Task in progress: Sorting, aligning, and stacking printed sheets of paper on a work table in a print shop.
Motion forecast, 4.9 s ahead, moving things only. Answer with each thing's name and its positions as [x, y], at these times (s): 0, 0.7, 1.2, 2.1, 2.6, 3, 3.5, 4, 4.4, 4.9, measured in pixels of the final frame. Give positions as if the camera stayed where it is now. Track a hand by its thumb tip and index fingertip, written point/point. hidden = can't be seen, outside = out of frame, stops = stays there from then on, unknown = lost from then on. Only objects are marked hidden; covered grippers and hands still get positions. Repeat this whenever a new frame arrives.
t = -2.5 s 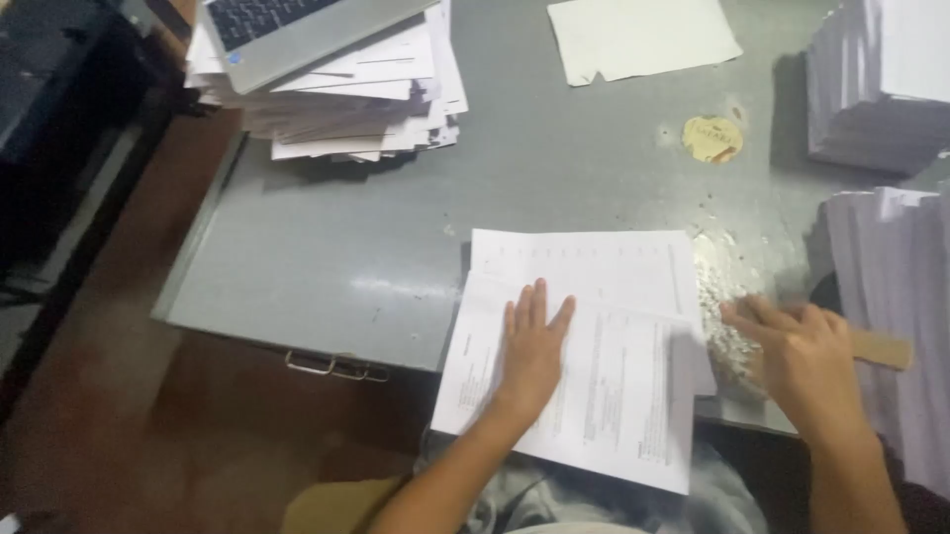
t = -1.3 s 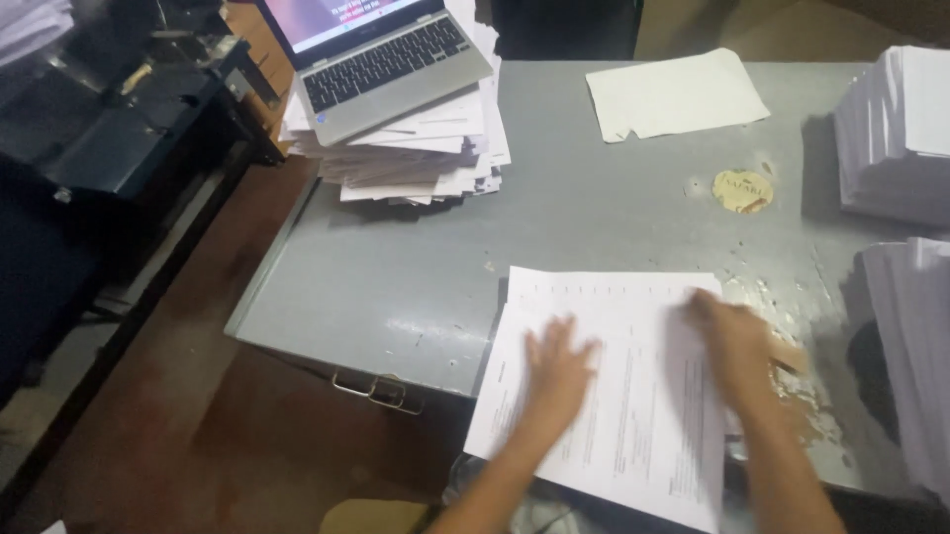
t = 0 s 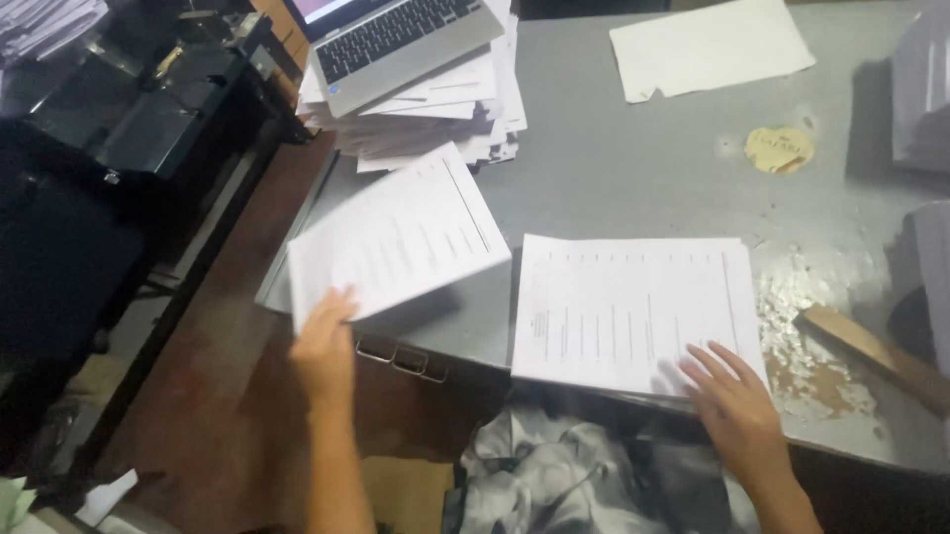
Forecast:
folded printed paper booklet: [398, 240] [408, 271] stops
folded printed paper booklet: [635, 314] [635, 314] [639, 314] [640, 359] [635, 349] [643, 298] [636, 269] [640, 272] [639, 274] [637, 283]
left hand: [335, 317]/[356, 309] [545, 335]/[521, 307] [533, 345]/[517, 338] [537, 367]/[542, 361] [536, 356]/[544, 345] [544, 347]/[526, 334] [540, 330]/[520, 326] [539, 331]/[521, 317] [551, 366]/[602, 338] [608, 378]/[607, 344]
right hand: [691, 389]/[683, 365] [663, 397]/[661, 368] [667, 396]/[668, 363] [732, 380]/[706, 353] [721, 374]/[711, 362] [715, 375]/[746, 374] [709, 355]/[749, 358] [697, 350]/[753, 312] [706, 352]/[770, 291] [842, 338]/[832, 305]

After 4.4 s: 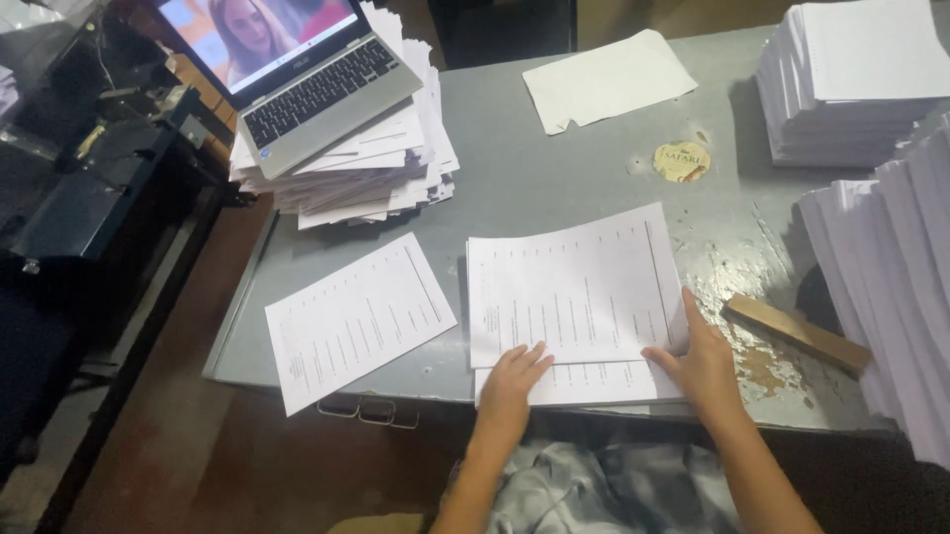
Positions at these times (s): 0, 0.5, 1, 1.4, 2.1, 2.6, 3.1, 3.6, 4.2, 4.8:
wooden folding stick: [797, 332] [794, 337] [619, 350] [799, 361] [790, 367] [690, 353] [528, 323] [529, 312] [534, 322] [714, 390]
folded printed paper booklet: [574, 291] [573, 299] [569, 296] [568, 298] [569, 294] [595, 306] [597, 307] stops
left hand: [508, 393]/[550, 357] [562, 395]/[556, 362] [556, 398]/[552, 360] [557, 395]/[554, 361] [555, 393]/[560, 358] [597, 416]/[594, 374] [603, 418]/[592, 385] [596, 408]/[593, 370] [581, 413]/[587, 416] [544, 371]/[540, 352]
right hand: [645, 354]/[688, 288] [755, 321]/[741, 293] [568, 379]/[549, 363] [754, 385]/[706, 354] [753, 393]/[703, 349] [661, 377]/[639, 344] [505, 369]/[497, 358] [502, 341]/[515, 342] [496, 341]/[486, 336] [680, 410]/[634, 398]

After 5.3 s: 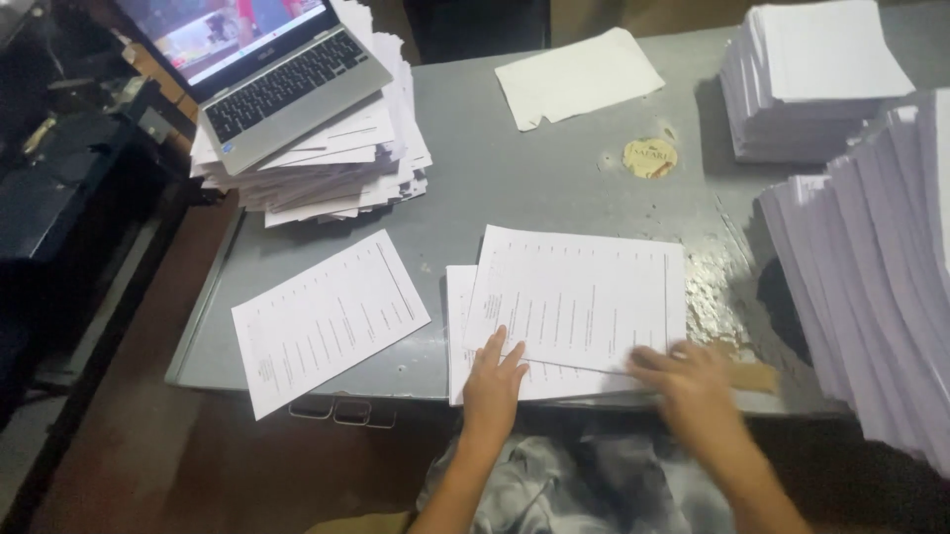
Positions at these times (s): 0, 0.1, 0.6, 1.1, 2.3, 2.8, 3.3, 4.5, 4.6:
wooden folding stick: [712, 372] [683, 371] [805, 368] [760, 372] [763, 345] stops
folded printed paper booklet: [579, 303] [580, 301] [581, 303] [584, 299] [570, 329] [587, 343] [577, 343] [568, 377] [561, 359]
left hand: [524, 365]/[520, 345] [524, 366]/[522, 346] [527, 370]/[523, 347] [524, 359]/[524, 345] [518, 396]/[516, 392] [533, 404]/[533, 404] [511, 400]/[509, 398] [444, 435]/[454, 431] [397, 422]/[406, 413]
right hand: [671, 387]/[625, 366] [626, 383]/[605, 372] [754, 351]/[724, 334] [726, 353]/[716, 321] [560, 387]/[547, 383] [578, 393]/[577, 395] [620, 385]/[617, 384] [674, 417]/[666, 406] [662, 409]/[657, 403]

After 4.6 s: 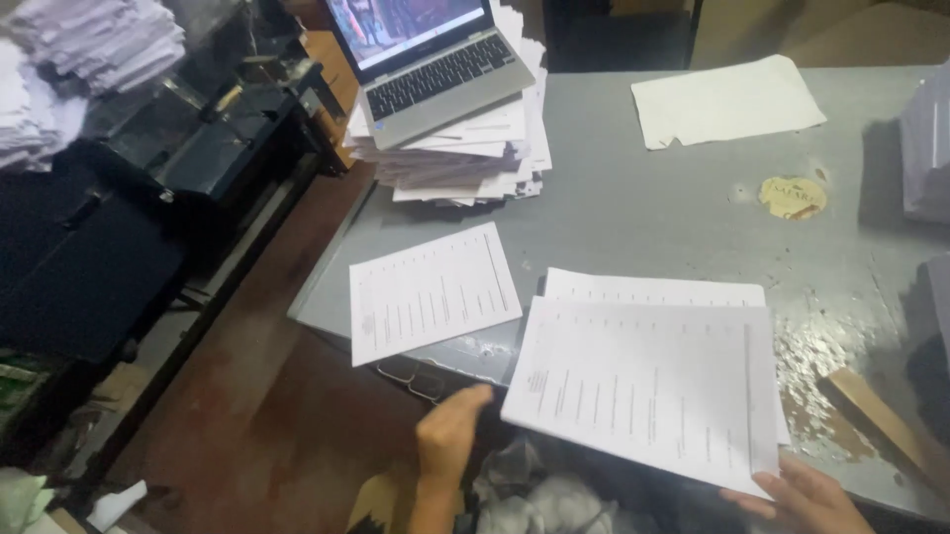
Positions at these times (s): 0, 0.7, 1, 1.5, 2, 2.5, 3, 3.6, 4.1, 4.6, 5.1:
folded printed paper booklet: [646, 389] [431, 292] [428, 311] stops
stack of printed sheets: [653, 294] [653, 294] [653, 294] [629, 331] [655, 385] [647, 423] [680, 373] [676, 369] [633, 348] [634, 343] [655, 332]
left hand: [478, 400]/[488, 394] [396, 339]/[392, 332] [394, 346]/[391, 345] [555, 385]/[537, 355] [516, 405]/[531, 414] [544, 455]/[545, 432] [554, 381]/[547, 362] [548, 386]/[543, 371] [545, 365]/[544, 366] [558, 350]/[547, 353] [576, 391]/[549, 365]
right hand: [754, 466]/[747, 460] [787, 433]/[785, 404] [758, 434]/[772, 401] [765, 427]/[784, 400] [819, 490]/[796, 504] unknown

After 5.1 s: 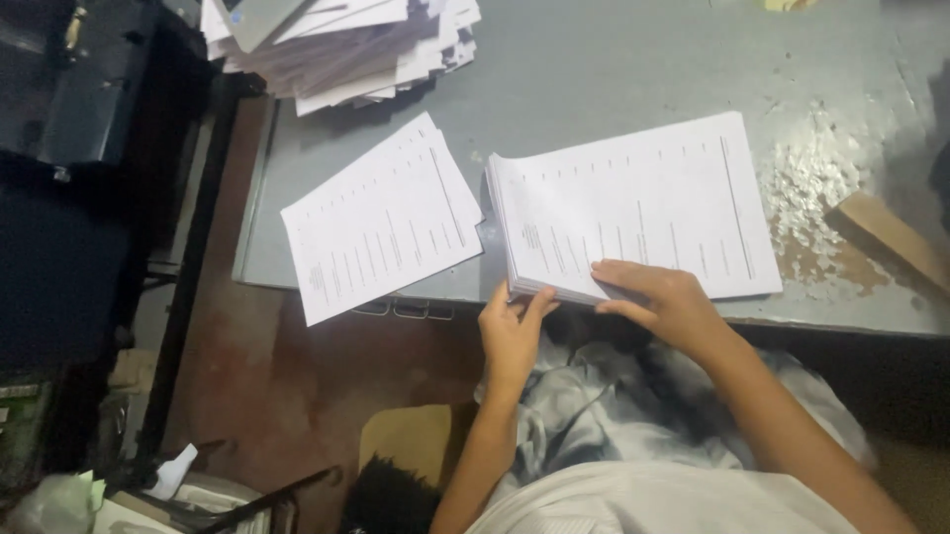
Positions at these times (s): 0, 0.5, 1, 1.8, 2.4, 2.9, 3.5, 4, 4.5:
stack of printed sheets: [634, 212] [639, 208] [641, 205] [655, 216] [500, 226] stops
folded printed paper booklet: hidden hidden hidden [479, 289] [483, 226] [629, 222] [629, 225] stops
left hand: [556, 288]/[523, 265] [566, 283]/[525, 260] [539, 291]/[522, 272] [410, 338]/[397, 303] [357, 347]/[345, 315] [521, 272]/[505, 246] [522, 300]/[497, 273] [525, 301]/[500, 270] [535, 267]/[492, 232]
right hand: [599, 303]/[595, 275] [602, 293]/[598, 277] [615, 278]/[607, 260] [643, 301]/[593, 274] [766, 252]/[668, 245] [751, 266]/[765, 219] [745, 294]/[777, 250] stops

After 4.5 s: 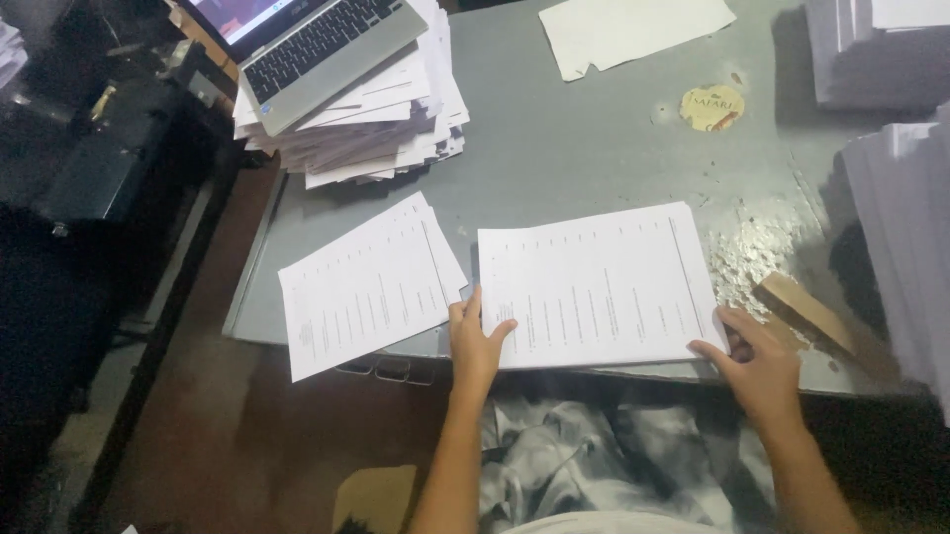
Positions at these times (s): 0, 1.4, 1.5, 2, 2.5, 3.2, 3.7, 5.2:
wooden folding stick: [825, 322] [825, 322] [825, 322] [825, 322] [825, 322] [825, 322] [825, 322] [736, 341]
folded printed paper booklet: [598, 289] [598, 341] [600, 341] [605, 348] [604, 268] [593, 281] [591, 277] [584, 274]
left hand: [511, 322]/[473, 291] [494, 362]/[491, 366] [513, 376]/[507, 359] [500, 364]/[501, 355] [508, 339]/[487, 330] [519, 341]/[507, 297] [581, 376]/[583, 343] [580, 363]/[582, 348]
right hand: [696, 349]/[717, 313] [693, 367]/[681, 347] [696, 368]/[673, 341] [691, 362]/[686, 351] [673, 347]/[706, 344] [666, 339]/[719, 278] [664, 337]/[717, 275] [686, 365]/[649, 342]

